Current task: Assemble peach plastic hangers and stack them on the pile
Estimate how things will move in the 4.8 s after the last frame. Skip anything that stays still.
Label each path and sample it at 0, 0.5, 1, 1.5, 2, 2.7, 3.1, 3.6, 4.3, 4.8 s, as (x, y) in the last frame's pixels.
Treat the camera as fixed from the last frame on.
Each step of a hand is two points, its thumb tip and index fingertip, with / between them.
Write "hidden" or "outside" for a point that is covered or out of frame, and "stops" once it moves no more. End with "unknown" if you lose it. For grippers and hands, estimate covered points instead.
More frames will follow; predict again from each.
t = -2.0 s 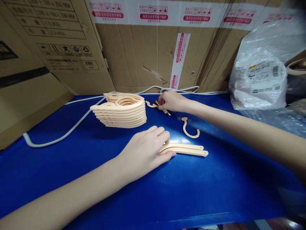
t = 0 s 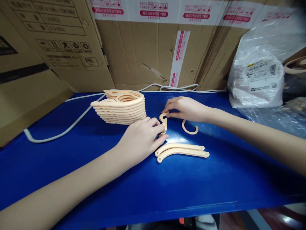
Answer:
peach plastic hanger hook: (187, 132) (187, 132) (187, 132) (187, 132) (187, 130) (188, 128) (192, 110) (187, 111) (187, 113) (188, 114)
peach curved hanger arm: (183, 151) (183, 151) (183, 151) (183, 151) (183, 151) (183, 151) (186, 149) (189, 152) (181, 138) (166, 132)
left hand: (166, 135)/(162, 135) (156, 134)/(156, 135) (156, 132)/(158, 132) (163, 133)/(163, 126) (164, 132)/(165, 123) (173, 138)/(169, 138) (175, 153)/(166, 152) (174, 154)/(167, 153) (173, 124)/(172, 123) (172, 124)/(171, 134)
right hand: (165, 116)/(162, 116) (173, 127)/(171, 125) (174, 128)/(172, 125) (184, 117)/(178, 115) (188, 120)/(183, 119) (189, 120)/(189, 121) (183, 120)/(185, 123) (182, 119)/(183, 123) (182, 121)/(184, 125) (181, 127)/(182, 126)

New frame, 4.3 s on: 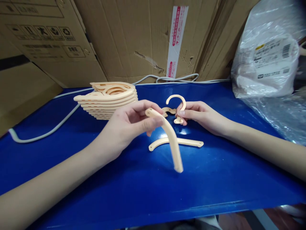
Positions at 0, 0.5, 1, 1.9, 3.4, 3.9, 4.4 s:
peach curved hanger arm: (171, 135) (154, 129) (152, 130) (161, 130) (162, 131) (164, 132) (165, 131)
left hand: (162, 118)/(162, 117) (162, 118)/(162, 131) (161, 133)/(150, 140) (159, 133)/(155, 139) (158, 132)/(163, 128) (162, 135)/(159, 131) (162, 135)/(160, 136)
right hand: (176, 114)/(178, 119) (175, 122)/(176, 120) (176, 126)/(176, 123) (177, 113)/(170, 98) (177, 115)/(179, 107) (177, 116)/(172, 96) (177, 116)/(169, 95)

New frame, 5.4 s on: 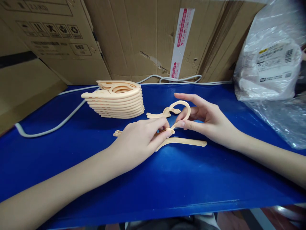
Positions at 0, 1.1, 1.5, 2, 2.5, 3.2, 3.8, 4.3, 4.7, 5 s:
peach plastic hanger hook: (186, 111) (166, 108) (165, 109) (168, 108) (166, 107) (167, 109) (168, 108) (171, 108) (168, 110) (173, 111)
peach curved hanger arm: (160, 131) (146, 140) (144, 142) (143, 144) (143, 145) (143, 144) (145, 145) (147, 144) (157, 130) (113, 139)
peach curved hanger arm: (181, 141) (181, 127) (175, 128) (173, 129) (171, 132) (173, 128) (172, 131) (173, 132) (180, 131) (180, 129)
left hand: (171, 131)/(164, 136) (167, 122)/(167, 130) (167, 120)/(172, 127) (169, 123)/(172, 128) (169, 124)/(171, 130) (169, 124)/(174, 125) (168, 126)/(175, 127) (168, 126)/(174, 130) (168, 128)/(159, 140) (168, 130)/(155, 140)
right hand: (178, 126)/(172, 99) (180, 133)/(174, 129) (178, 132)/(175, 128) (177, 133)/(174, 127) (174, 138)/(173, 133) (177, 131)/(176, 125) (176, 137)/(174, 131) (177, 138)/(175, 134) (176, 135)/(181, 131) (175, 134)/(182, 126)

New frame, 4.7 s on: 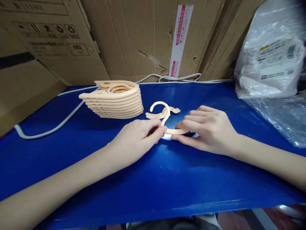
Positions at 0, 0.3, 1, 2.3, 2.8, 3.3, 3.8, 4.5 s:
peach plastic hanger hook: (167, 110) (171, 111) (175, 115) (178, 108) (182, 111) (180, 114) (180, 115) (182, 113)
peach curved hanger arm: (155, 130) (110, 141) (113, 137) (178, 134) (182, 127) (184, 130) (183, 128) (173, 128)
peach curved hanger arm: (179, 132) (179, 129) (183, 121) (179, 101) (181, 102) (177, 106) (176, 109) (178, 110)
peach wavy hanger connector piece: (163, 113) (163, 113) (163, 113) (163, 113) (167, 111) (160, 119) (162, 119) (162, 117)
left hand: (167, 129)/(158, 141) (166, 131)/(154, 141) (166, 132)/(155, 142) (168, 138)/(174, 132) (171, 140)/(172, 116) (161, 133)/(161, 124) (160, 128)/(159, 121) (152, 122)/(159, 117)
right hand: (175, 136)/(180, 132) (174, 134)/(181, 126) (173, 133)/(179, 113) (190, 112)/(184, 112) (193, 111)/(188, 112) (190, 111)/(184, 113) (191, 112)/(184, 113) (175, 133)/(175, 129)

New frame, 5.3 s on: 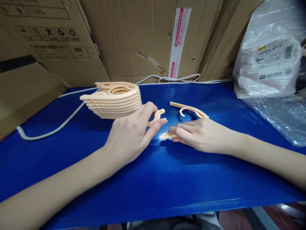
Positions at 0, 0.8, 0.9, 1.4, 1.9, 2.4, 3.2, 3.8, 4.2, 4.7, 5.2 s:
peach plastic hanger hook: (184, 111) (184, 111) (184, 110) (182, 109) (182, 109) (181, 111) (180, 115) (180, 116) (179, 116) (180, 115) (180, 114)
peach curved hanger arm: (168, 136) (173, 128) (172, 127) (170, 127) (171, 127) (172, 130) stops
peach curved hanger arm: (189, 108) (190, 107) (190, 106) (186, 103) (187, 101) (186, 103) (184, 109) (184, 110) (184, 110) (184, 108) (184, 106)
peach wavy hanger connector piece: (157, 116) (161, 118) (160, 118) (160, 119) (163, 122) (161, 125) (161, 124) (159, 127) stops
left hand: (164, 118)/(155, 119) (163, 122)/(157, 125) (162, 121)/(157, 126) (161, 122)/(155, 129) (163, 124)/(155, 136) (162, 133)/(155, 132) (163, 131)/(149, 133) (164, 134)/(152, 133) (165, 134)/(153, 134) (163, 133)/(153, 132) (164, 133)/(156, 131)
right hand: (175, 140)/(172, 134) (176, 131)/(177, 125) (177, 130)/(177, 126) (176, 130)/(173, 125) (177, 130)/(175, 125) (176, 133)/(179, 131) (176, 134)/(180, 134) (176, 134)/(182, 136) (176, 135)/(182, 136) (176, 134)/(180, 135) (176, 133)/(180, 133)

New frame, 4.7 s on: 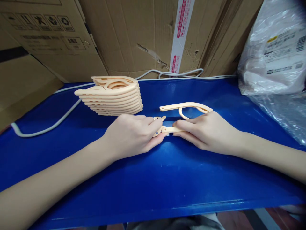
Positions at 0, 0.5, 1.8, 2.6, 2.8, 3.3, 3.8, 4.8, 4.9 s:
peach plastic hanger hook: (181, 112) (182, 110) (175, 113) (176, 114) (177, 112) (177, 104) (177, 103) (171, 117) (170, 118)
peach curved hanger arm: (172, 130) (172, 128) (180, 131) (185, 140) (186, 138) (186, 135) (184, 133) (180, 131) (180, 131)
peach curved hanger arm: (186, 104) (187, 102) (175, 106) (175, 106) (176, 104) (179, 100) (181, 97) (173, 108) (173, 109)
peach wavy hanger connector piece: (159, 124) (159, 126) (154, 120) (150, 121) (165, 115) (174, 119) (180, 128) (166, 122) (166, 122)
left hand: (163, 131)/(152, 130) (164, 131)/(156, 128) (167, 142)/(154, 136) (174, 155)/(161, 142) (172, 144)/(168, 139) (168, 141)/(172, 140) (165, 138)/(172, 138) (160, 125)/(161, 126) (161, 125)/(160, 124)
right hand: (177, 132)/(181, 133) (177, 131)/(181, 131) (182, 113)/(180, 115) (182, 113)/(185, 119) (182, 111)/(184, 117) (183, 109)/(188, 116) (185, 106)/(186, 113) (181, 121)/(181, 120) (181, 122)/(181, 120)

